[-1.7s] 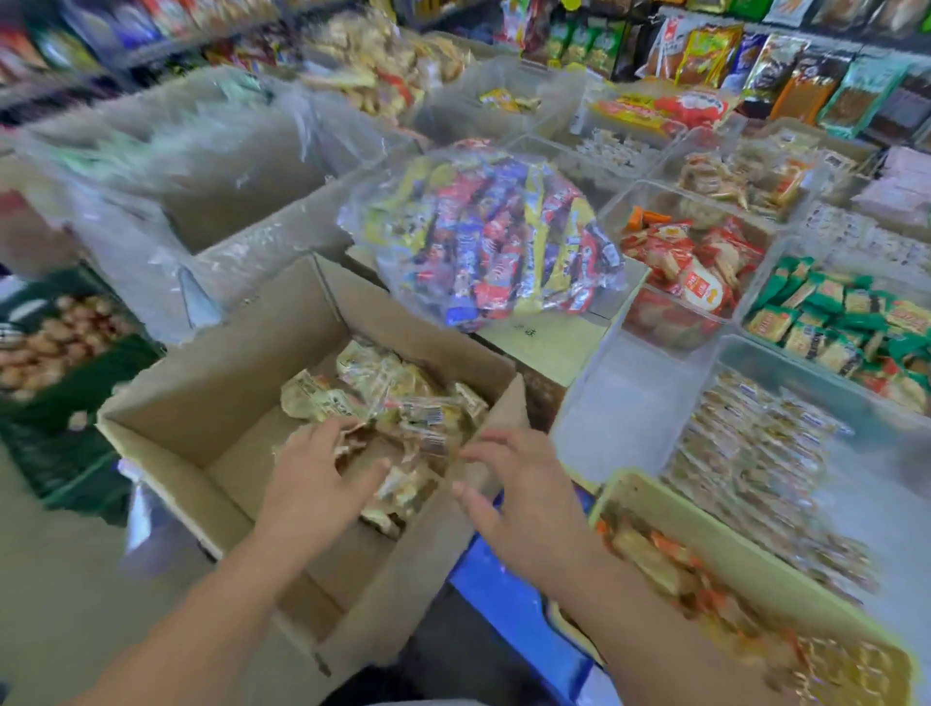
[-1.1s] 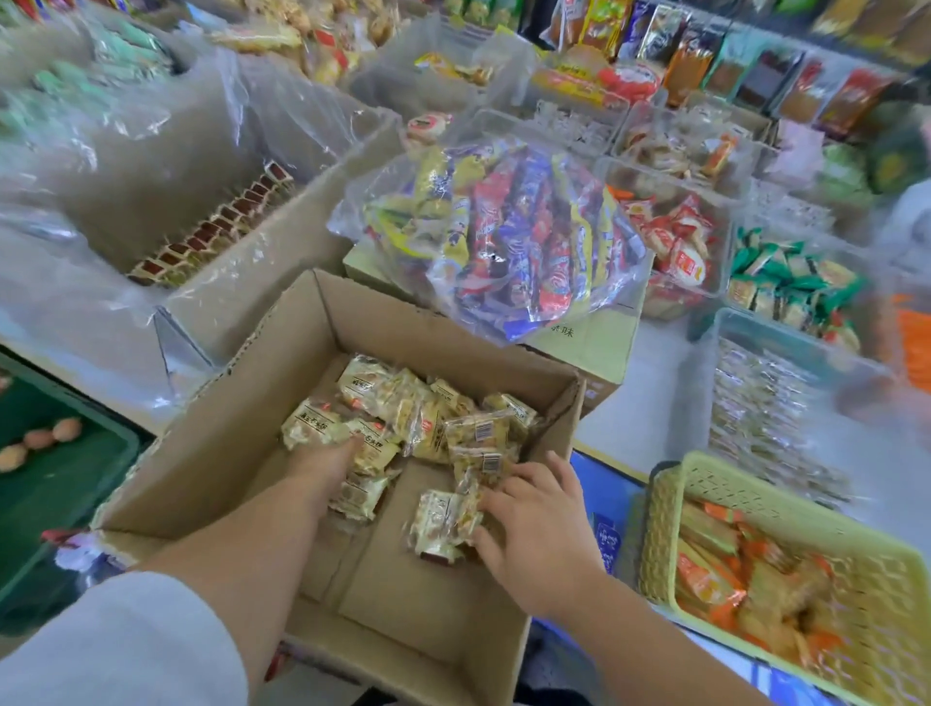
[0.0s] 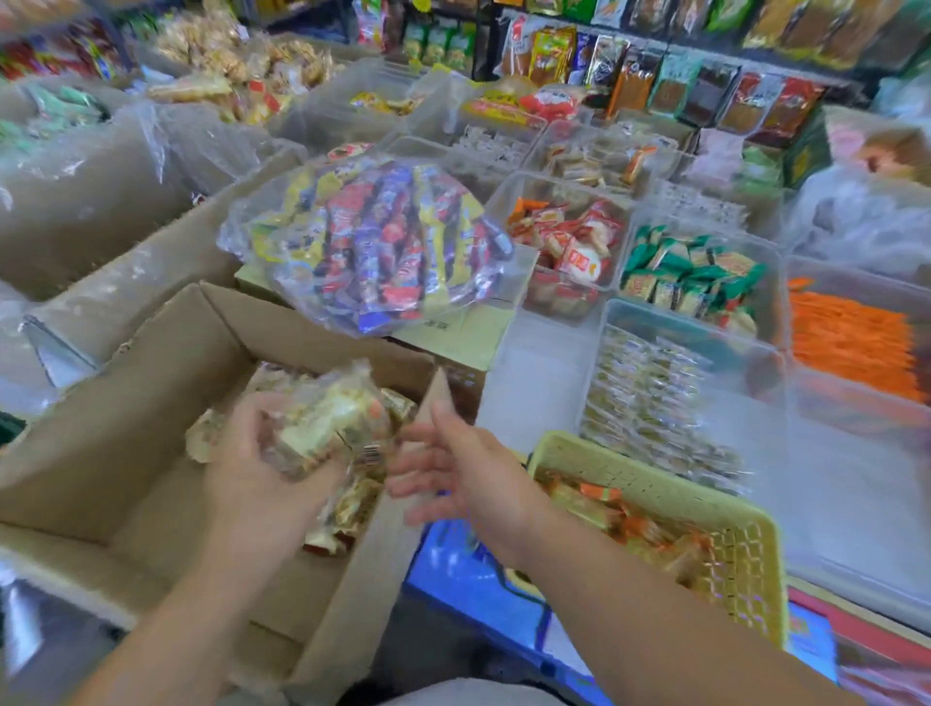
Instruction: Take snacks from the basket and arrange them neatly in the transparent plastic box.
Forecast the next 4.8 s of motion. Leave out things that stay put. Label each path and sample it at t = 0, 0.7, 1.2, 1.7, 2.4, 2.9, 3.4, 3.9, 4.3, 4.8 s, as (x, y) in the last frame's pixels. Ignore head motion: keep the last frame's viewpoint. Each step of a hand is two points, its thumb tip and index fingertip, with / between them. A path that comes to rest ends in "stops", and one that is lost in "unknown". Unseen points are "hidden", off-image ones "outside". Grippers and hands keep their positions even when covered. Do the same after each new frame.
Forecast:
clear-wrapped cracker packet with cream label: (337, 415) (678, 522) (792, 401) (722, 418) (703, 441) (713, 441) (723, 441) (723, 441) hidden hidden
clear-wrapped cracker packet with cream label: (303, 437) (629, 487) (621, 418) (634, 433) (645, 431) (711, 408) (757, 375) (709, 420) (709, 423) hidden
left hand: (349, 456)/(303, 411) (605, 531)/(643, 451) (617, 421)/(607, 403) (623, 429)/(624, 417) (619, 421)/(636, 407) (699, 427)/(714, 394) (667, 451)/(599, 388) (678, 444)/(594, 391) (666, 449)/(601, 399) (462, 451)/(449, 442)
right hand: (428, 404)/(396, 442) (696, 503)/(658, 488) (789, 404)/(787, 387) (740, 421)/(714, 417) (721, 440)/(724, 458) (735, 379)/(677, 418) (782, 380)/(744, 366) (732, 425)/(714, 425) (725, 426)/(717, 433) (518, 433)/(503, 426)

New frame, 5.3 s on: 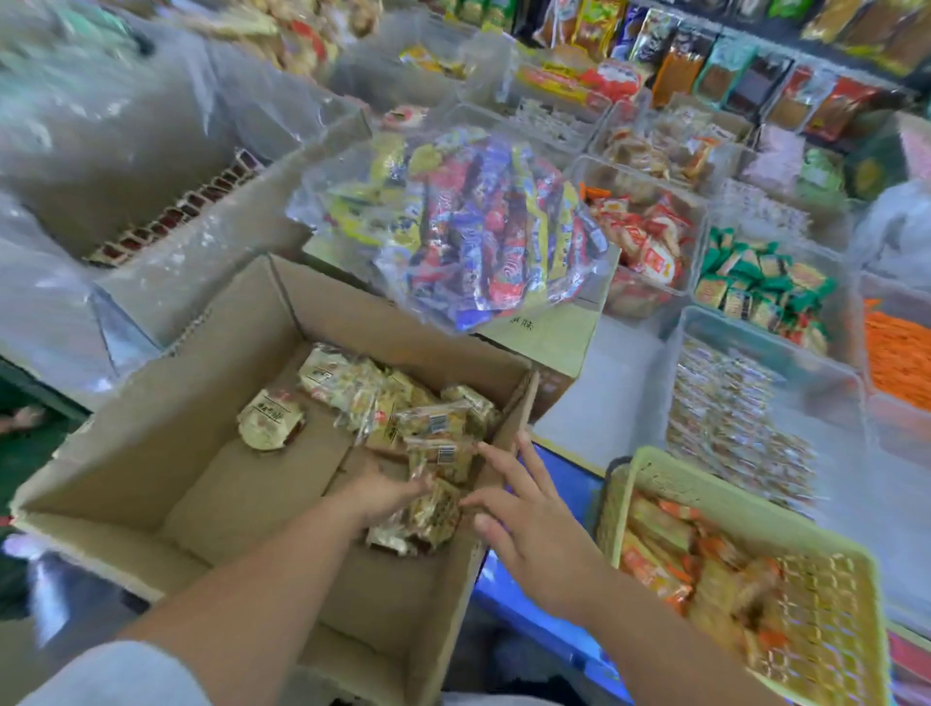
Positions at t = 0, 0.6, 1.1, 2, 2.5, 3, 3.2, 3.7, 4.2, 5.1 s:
clear-wrapped cracker packet with cream label: (432, 509) (408, 518) (307, 448) (345, 459) (692, 517) (867, 507) (878, 427) (782, 421) (769, 432) (799, 429)
clear-wrapped cracker packet with cream label: (393, 533) (379, 536) (286, 458) (326, 472) (734, 558) (797, 512) (785, 464) (802, 444) (766, 444) (868, 406)
clear-wrapped cracker packet with cream label: (269, 419) (269, 419) (272, 411) (310, 430) hidden hidden hidden hidden hidden (739, 437)
left hand: (438, 480)/(379, 470) (411, 521)/(400, 472) (308, 453)/(289, 424) (343, 460)/(323, 427) (714, 517)/(663, 455) (758, 473)/(738, 467) (736, 443)/(734, 442) (766, 430)/(750, 427) (711, 441)/(729, 429) (761, 418)/(748, 425)
right hand: (474, 515)/(456, 506) (475, 512)/(457, 507) (477, 511)/(457, 506) (478, 519)/(462, 467) (711, 583)/(701, 500) (893, 527)/(863, 479) (896, 451)/(891, 422) (816, 427)/(797, 427) (784, 437)/(785, 440) (872, 427)/(863, 396)

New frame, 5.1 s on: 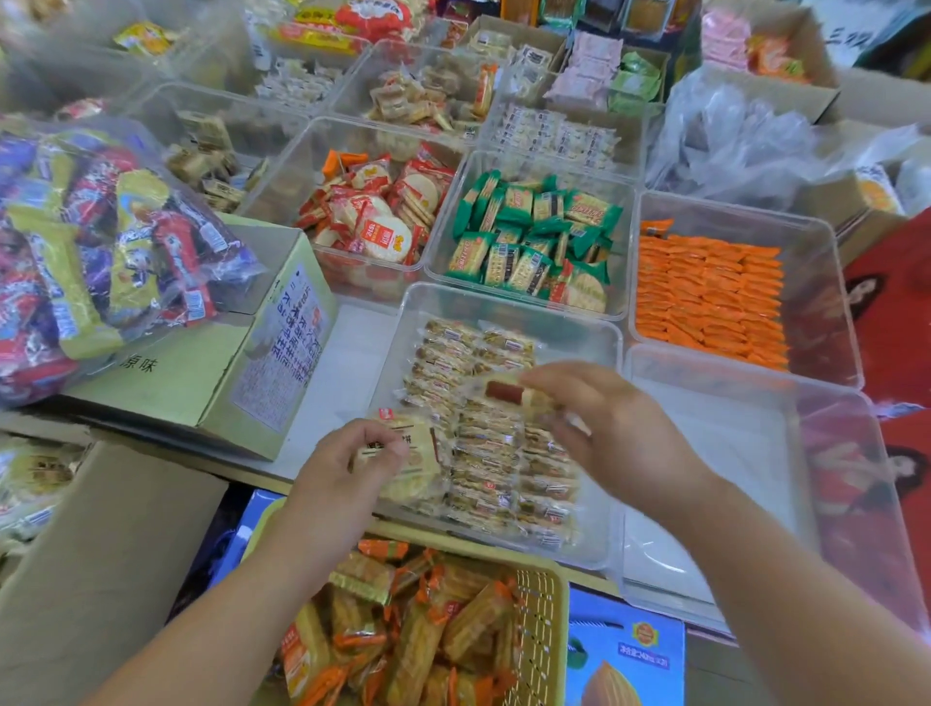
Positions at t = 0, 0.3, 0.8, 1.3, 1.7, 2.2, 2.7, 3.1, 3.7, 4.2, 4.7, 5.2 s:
clear-wrapped cracker packet with cream label: (514, 396) (564, 368) (548, 389) (557, 389) hidden hidden hidden hidden hidden hidden hidden hidden
clear-wrapped cracker packet with cream label: (409, 456) (408, 457) (410, 454) (417, 404) (549, 347) (549, 359) (547, 376) hidden hidden hidden hidden hidden
clear-wrapped cracker packet with cream label: (65, 563) (65, 563) (65, 563) (65, 563) (65, 563) (65, 563) (65, 563) (65, 563) (65, 563) (85, 551) outside outside
clear-wrapped cracker packet with cream label: (37, 520) (37, 520) (37, 520) (37, 520) (37, 520) (37, 520) (37, 520) (37, 520) (37, 520) (91, 515) outside outside
left hand: (403, 435)/(402, 443) (416, 450)/(418, 435) (401, 451)/(404, 431) (451, 468)/(449, 419) (445, 484)/(430, 429) (412, 481)/(357, 411) (408, 481)/(359, 413) (406, 489)/(372, 409) outside (90, 572)/(78, 490) outside outside
right hand: (541, 416)/(526, 378) (590, 368)/(564, 365) (572, 396)/(564, 403) (499, 380)/(468, 417) (558, 359)/(558, 362) (576, 371)/(557, 362) (552, 364)/(549, 366) (522, 384)/(544, 366) outside outside outside outside/(18, 527)

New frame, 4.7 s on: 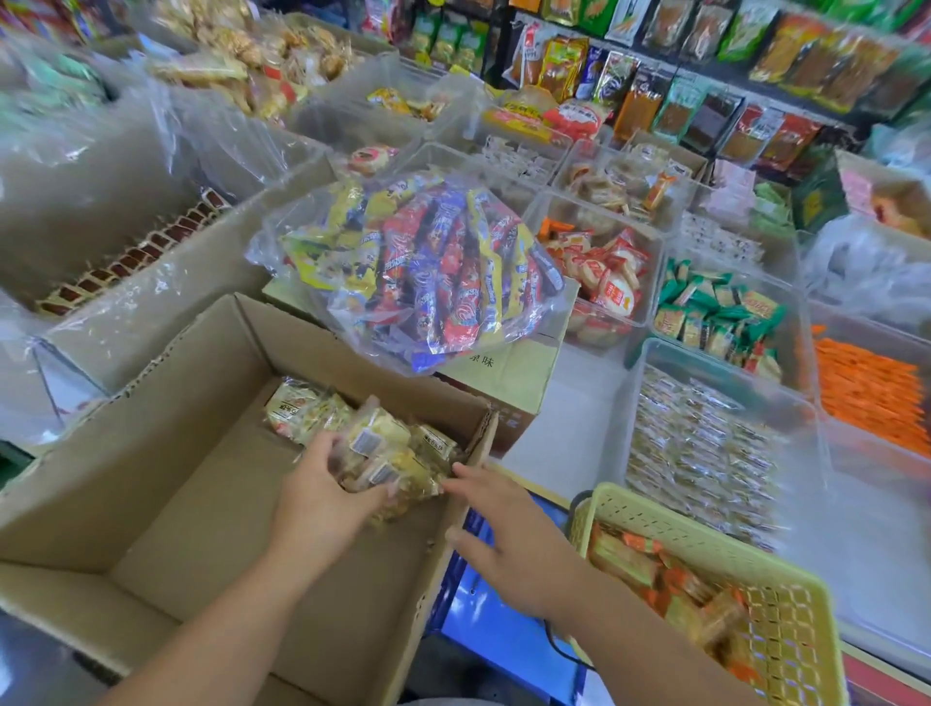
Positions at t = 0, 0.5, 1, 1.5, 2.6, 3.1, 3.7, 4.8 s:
clear-wrapped cracker packet with cream label: (396, 475) (583, 488) (814, 527) (827, 469) (766, 409) hidden hidden hidden
clear-wrapped cracker packet with cream label: (370, 437) (551, 499) (708, 483) (765, 458) (681, 443) (681, 445) (691, 442) (721, 435)
left hand: (395, 488)/(358, 448) (574, 517)/(556, 455) (717, 489)/(683, 477) (793, 475)/(742, 457) (669, 455)/(646, 439) (665, 459)/(649, 448) (670, 457)/(662, 447) (673, 451)/(683, 430)
right hand: (445, 527)/(435, 477) (617, 449)/(552, 457) (805, 513)/(792, 464) (775, 506)/(786, 451) (790, 421)/(767, 412) (737, 423)/(766, 394) (734, 420)/(761, 405) (736, 417)/(739, 404)

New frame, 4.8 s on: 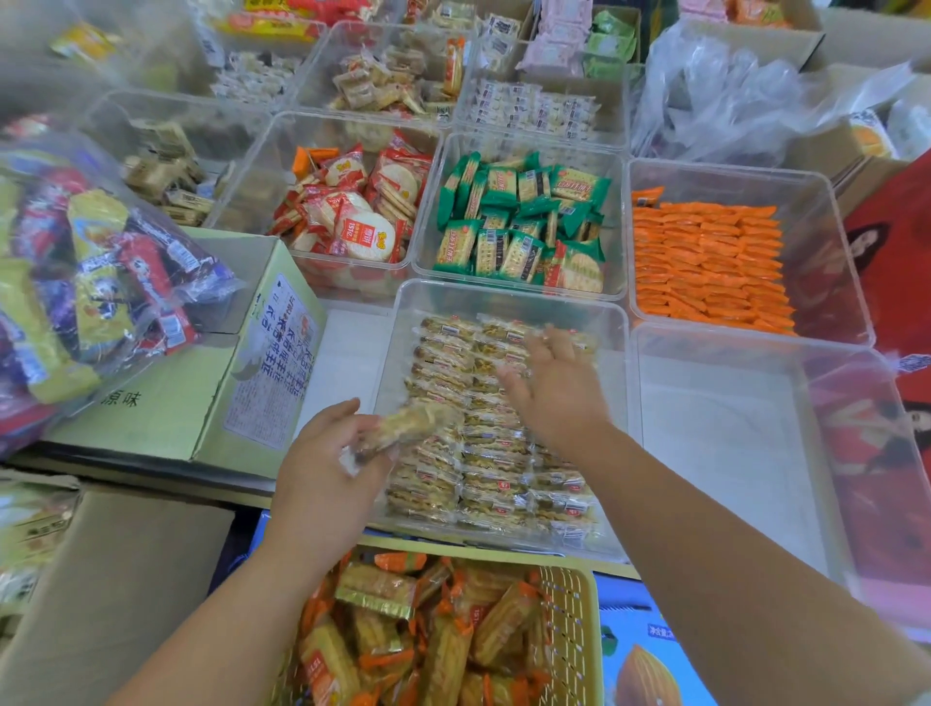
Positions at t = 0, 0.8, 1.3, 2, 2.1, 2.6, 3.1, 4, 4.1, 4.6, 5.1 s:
clear-wrapped cracker packet with cream label: (404, 428) (402, 493) (392, 493) stops
clear-wrapped cracker packet with cream label: hidden hidden hidden (89, 530) (89, 530) (89, 530) (68, 533) outside outside (438, 533) (408, 456)
clear-wrapped cracker packet with cream label: hidden hidden hidden (15, 552) (15, 552) (6, 546) outside outside outside (198, 679) (202, 638)
clear-wrapped cracker packet with cream label: hidden hidden hidden hidden hidden hidden outside outside outside (151, 659) (154, 652)
left hand: (390, 449)/(391, 419) (374, 514)/(391, 474) (344, 545)/(349, 473) outside outside (61, 542)/(41, 556) (10, 587)/(6, 577) outside outside (235, 650)/(225, 608) (219, 633)/(211, 600)
right hand: (501, 363)/(528, 335) (413, 503)/(413, 485) (405, 507)/(412, 487) outside outside outside/(10, 626) (47, 624)/(96, 544) outside outside (436, 567)/(428, 515) (404, 471)/(397, 434)

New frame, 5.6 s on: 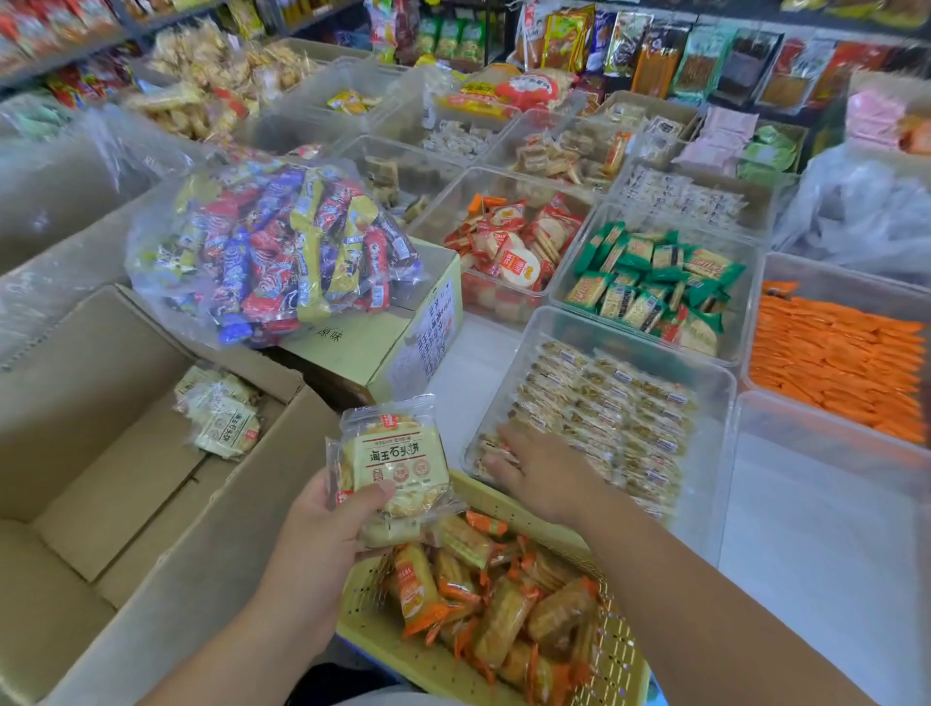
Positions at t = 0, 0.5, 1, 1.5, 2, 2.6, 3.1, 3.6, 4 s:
clear-wrapped cracker packet with cream label: (396, 461) (444, 486) (563, 392) (499, 428) hidden hidden hidden hidden hidden
clear-wrapped cracker packet with cream label: (346, 480) (407, 492) (389, 471) (378, 476) (496, 433) (545, 393) hidden hidden hidden
left hand: (390, 487)/(389, 461) (455, 541)/(427, 456) (391, 454)/(392, 442) (336, 454)/(373, 451) (496, 497)/(496, 429) (498, 462)/(458, 427) (447, 463)/(434, 408) (184, 434)/(159, 408) (217, 413)/(188, 363)
right hand: (488, 454)/(499, 422) (481, 426)/(452, 446) (575, 398)/(590, 345) (490, 419)/(508, 418) (467, 449)/(460, 431) (551, 399)/(548, 404) (486, 411)/(509, 386) (202, 470)/(237, 450) (205, 475)/(247, 460)

